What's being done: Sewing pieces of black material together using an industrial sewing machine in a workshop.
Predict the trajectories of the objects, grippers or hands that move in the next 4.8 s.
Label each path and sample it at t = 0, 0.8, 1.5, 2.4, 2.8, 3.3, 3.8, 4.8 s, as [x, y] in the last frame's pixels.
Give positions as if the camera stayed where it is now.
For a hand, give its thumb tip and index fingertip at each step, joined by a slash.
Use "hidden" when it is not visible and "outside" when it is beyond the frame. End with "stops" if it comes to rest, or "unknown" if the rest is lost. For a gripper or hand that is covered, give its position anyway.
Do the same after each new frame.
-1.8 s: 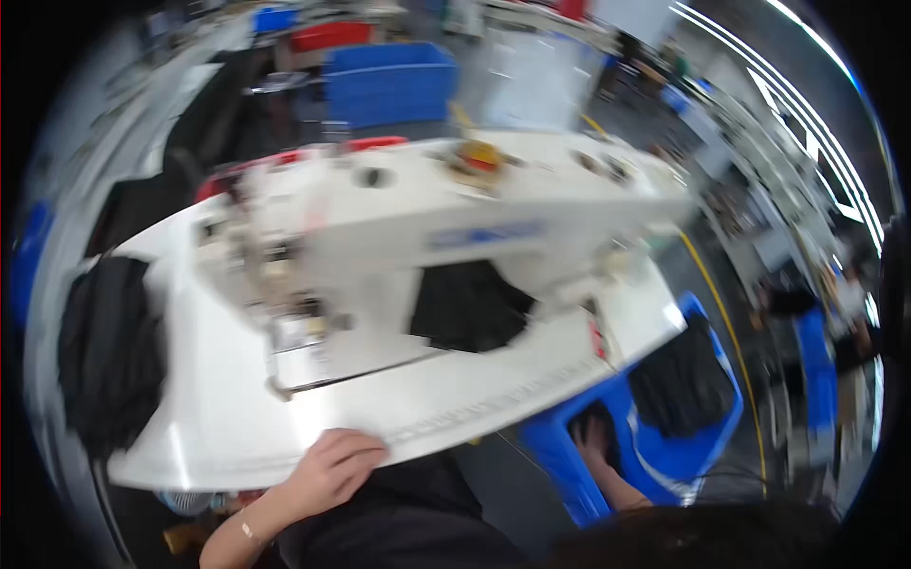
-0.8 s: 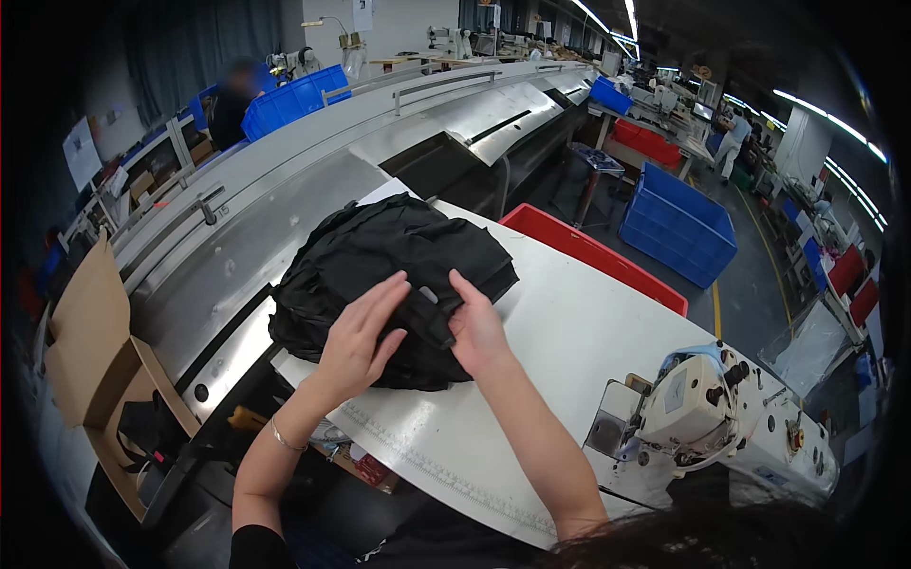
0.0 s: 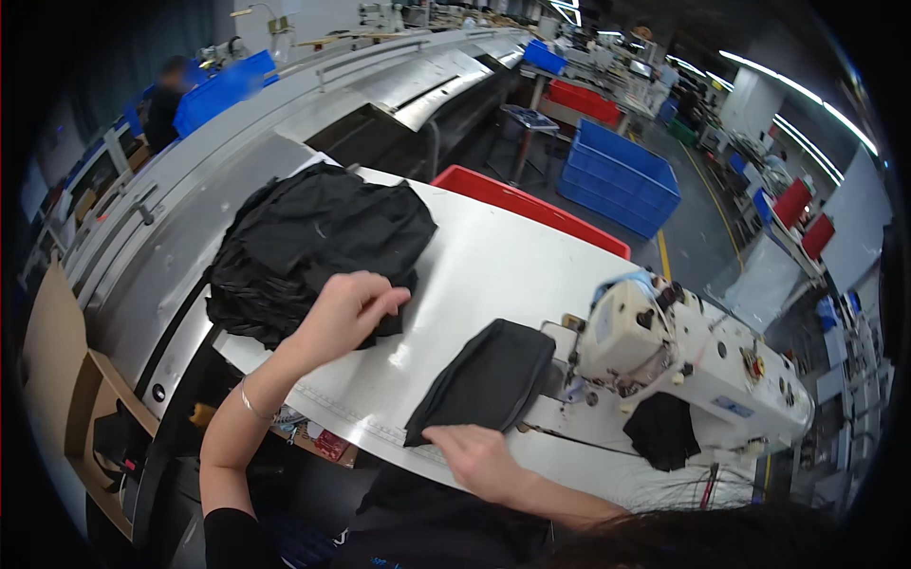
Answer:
black fabric pouch with white label: [484, 381] [460, 407] [461, 412] [495, 407] [502, 394] [524, 387] stops
left hand: [400, 303]/[391, 305] [479, 392]/[481, 393] [489, 352]/[497, 344] [558, 348]/[559, 336] [545, 321]/[543, 317] [497, 374]/[498, 379] [583, 480]/[607, 466] [556, 484]/[556, 478]
right hand: [439, 447]/[426, 425] [495, 437]/[484, 414] [479, 420]/[473, 387] [526, 454]/[519, 427] [521, 452]/[520, 435] [675, 384]/[680, 374] [676, 377]/[678, 369] [543, 515]/[582, 472]

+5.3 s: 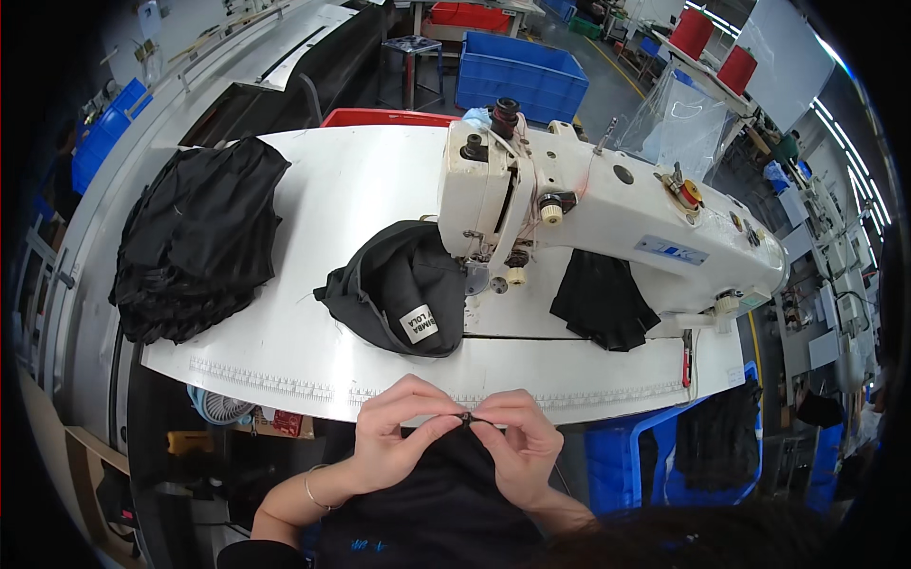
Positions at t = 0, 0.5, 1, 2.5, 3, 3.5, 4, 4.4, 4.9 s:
black fabric pouch with white label: [396, 289] [396, 289] [396, 289] [356, 249] [353, 254] [352, 259] [354, 257] [365, 268] [370, 247]
black zipper: [465, 418] [408, 443] [488, 443] [459, 375] [459, 374] [459, 383] [458, 385] [458, 371] [458, 368]
left hand: [449, 418]/[455, 402] [258, 430]/[267, 433] [454, 387]/[458, 366] [420, 320]/[439, 301] [423, 328]/[443, 313] [421, 334]/[442, 320] [427, 336]/[448, 320] [427, 345]/[449, 322] [429, 324]/[448, 303]
right hand: [476, 425]/[478, 412] [588, 438]/[575, 460] [488, 439]/[472, 432] [458, 377]/[443, 343] [474, 350]/[463, 335] [481, 351]/[469, 336] [484, 350]/[472, 334] [482, 346]/[464, 329] [473, 328]/[479, 316]

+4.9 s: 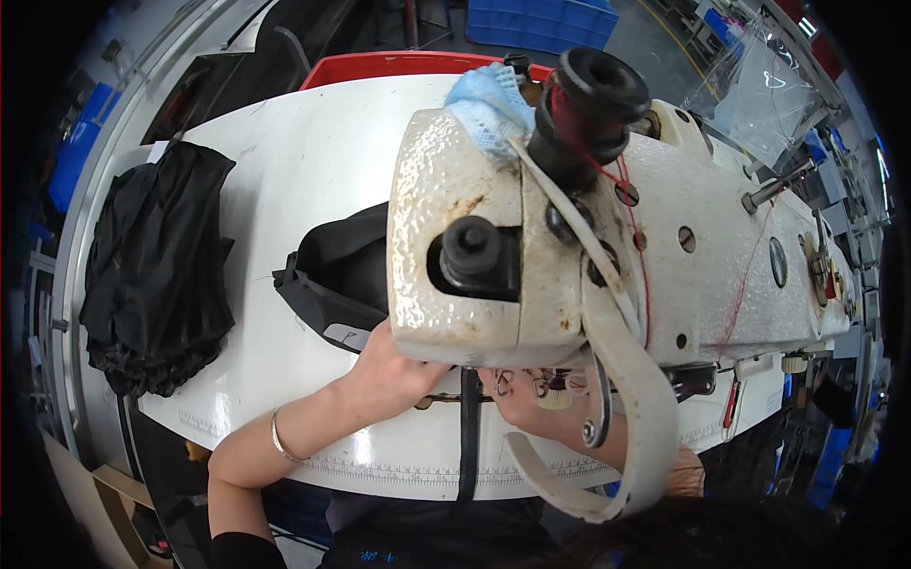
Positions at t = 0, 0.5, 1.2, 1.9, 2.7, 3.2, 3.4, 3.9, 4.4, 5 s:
black fabric pouch with white label: [342, 280] [345, 293] [352, 327] [324, 357] [336, 297] [376, 310] [398, 396] [398, 399] [394, 401] [367, 364]
black zipper: [470, 427] [471, 424] [469, 440] [469, 446] [468, 418] [476, 424] [472, 428] [470, 419] [470, 416] [469, 399]
left hand: [433, 366]/[456, 343] [432, 384]/[462, 349] [439, 403]/[456, 380] [437, 417]/[462, 389] [426, 366]/[443, 350] [367, 382]/[361, 369] [408, 502]/[413, 489] [408, 506]/[416, 478] [388, 493]/[401, 476] [292, 339]/[309, 325]
right hand: [490, 370]/[498, 355] [518, 382]/[494, 358] [484, 402]/[476, 385] [497, 429]/[496, 424] [499, 407]/[473, 389] [477, 495]/[454, 473] [459, 539]/[449, 467] [485, 513]/[475, 496] [487, 530]/[468, 503] [482, 511]/[473, 492]

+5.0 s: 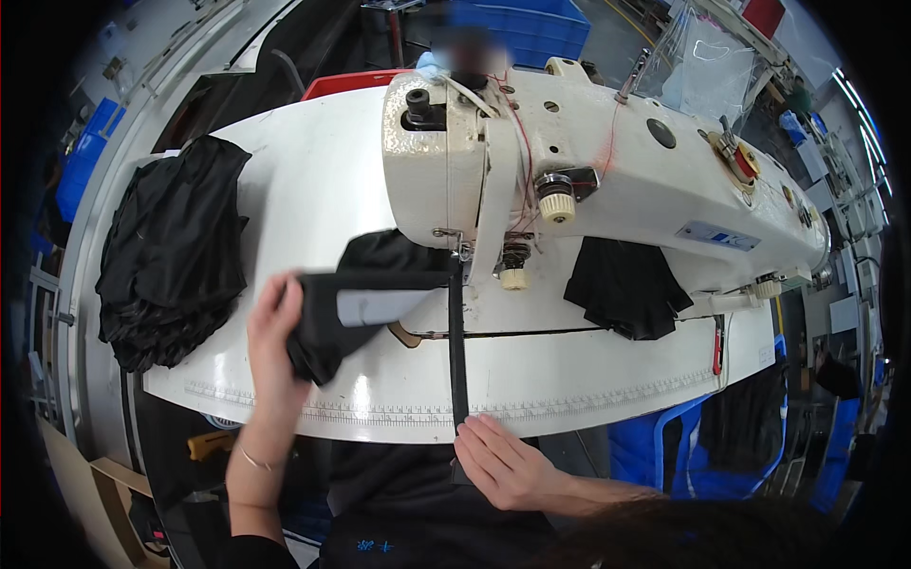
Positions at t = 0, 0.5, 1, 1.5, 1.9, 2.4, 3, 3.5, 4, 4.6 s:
black fabric pouch with white label: [363, 299] [383, 325] [398, 338] [399, 340] [401, 342] [403, 343] [384, 326] hidden hidden [427, 324]
black zipper: [457, 349] [458, 365] [462, 378] [462, 366] [462, 367] [462, 363] [456, 375] [463, 361] [461, 361] [467, 352]
left hand: [300, 276]/[315, 268] [395, 435]/[419, 408] [421, 447]/[439, 426] [423, 445]/[441, 425] [430, 447]/[447, 423] [430, 449]/[447, 424] [429, 363]/[450, 330] [411, 328]/[431, 310] [415, 337]/[445, 317] [416, 344]/[446, 317]
right hand: [477, 464]/[466, 441] [482, 471]/[469, 448] [480, 470]/[470, 448] [476, 468]/[468, 449] [475, 467]/[469, 451] [478, 473]/[469, 453] [483, 374]/[464, 353] [482, 367]/[473, 350] [479, 376]/[475, 345] [482, 361]/[471, 339]

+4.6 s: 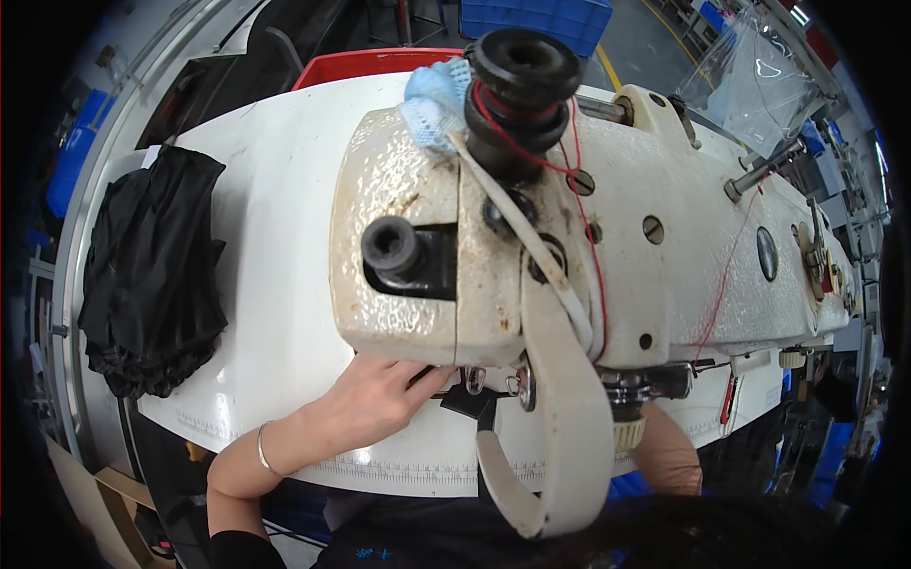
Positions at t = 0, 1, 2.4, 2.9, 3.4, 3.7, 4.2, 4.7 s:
black fabric pouch with white label: [427, 373] [360, 326] [280, 355] [304, 285] [306, 284] [325, 290] [305, 341] [291, 330]
black zipper: [470, 405] [440, 429] [425, 393] [435, 424] [447, 411] [459, 392] [455, 428] [455, 428]
left hand: [414, 394]/[448, 367] [402, 416]/[424, 372] [401, 350]/[398, 340] [452, 304]/[461, 263] [437, 307]/[454, 257] [319, 404]/[323, 367] [248, 363]/[257, 344] [219, 339]/[232, 314]
right hand: [485, 409]/[474, 386] [461, 475]/[428, 453] [457, 427]/[438, 411] [488, 386]/[455, 366] [491, 389]/[460, 364] [472, 517]/[439, 496] [378, 343]/[372, 307] [348, 354]/[344, 317]

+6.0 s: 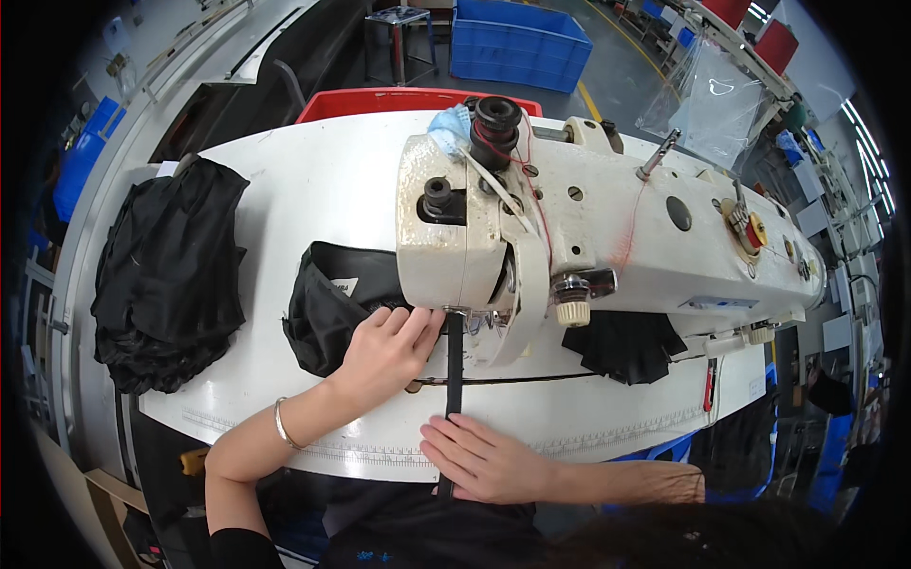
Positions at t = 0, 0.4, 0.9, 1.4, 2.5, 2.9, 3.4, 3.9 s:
black fabric pouch with white label: [342, 299] [321, 297] [311, 314] [299, 321] [301, 350] [300, 350] [304, 352] [327, 336]
black zipper: [454, 384] [445, 414] [445, 425] [443, 438] hidden hidden [433, 455] [445, 420]
left hand: [411, 351]/[429, 319] [419, 341]/[430, 321] [406, 357]/[425, 339] [390, 374]/[415, 346] [395, 385]/[422, 353] [398, 380]/[424, 352] [405, 385]/[432, 355] [422, 380]/[442, 351]
right hand: [459, 484]/[424, 445] [469, 397]/[461, 375] [468, 401]/[460, 368] [458, 409]/[453, 394] [471, 405]/[466, 389] [475, 406]/[474, 391] [457, 409]/[447, 390] [487, 393]/[467, 381]

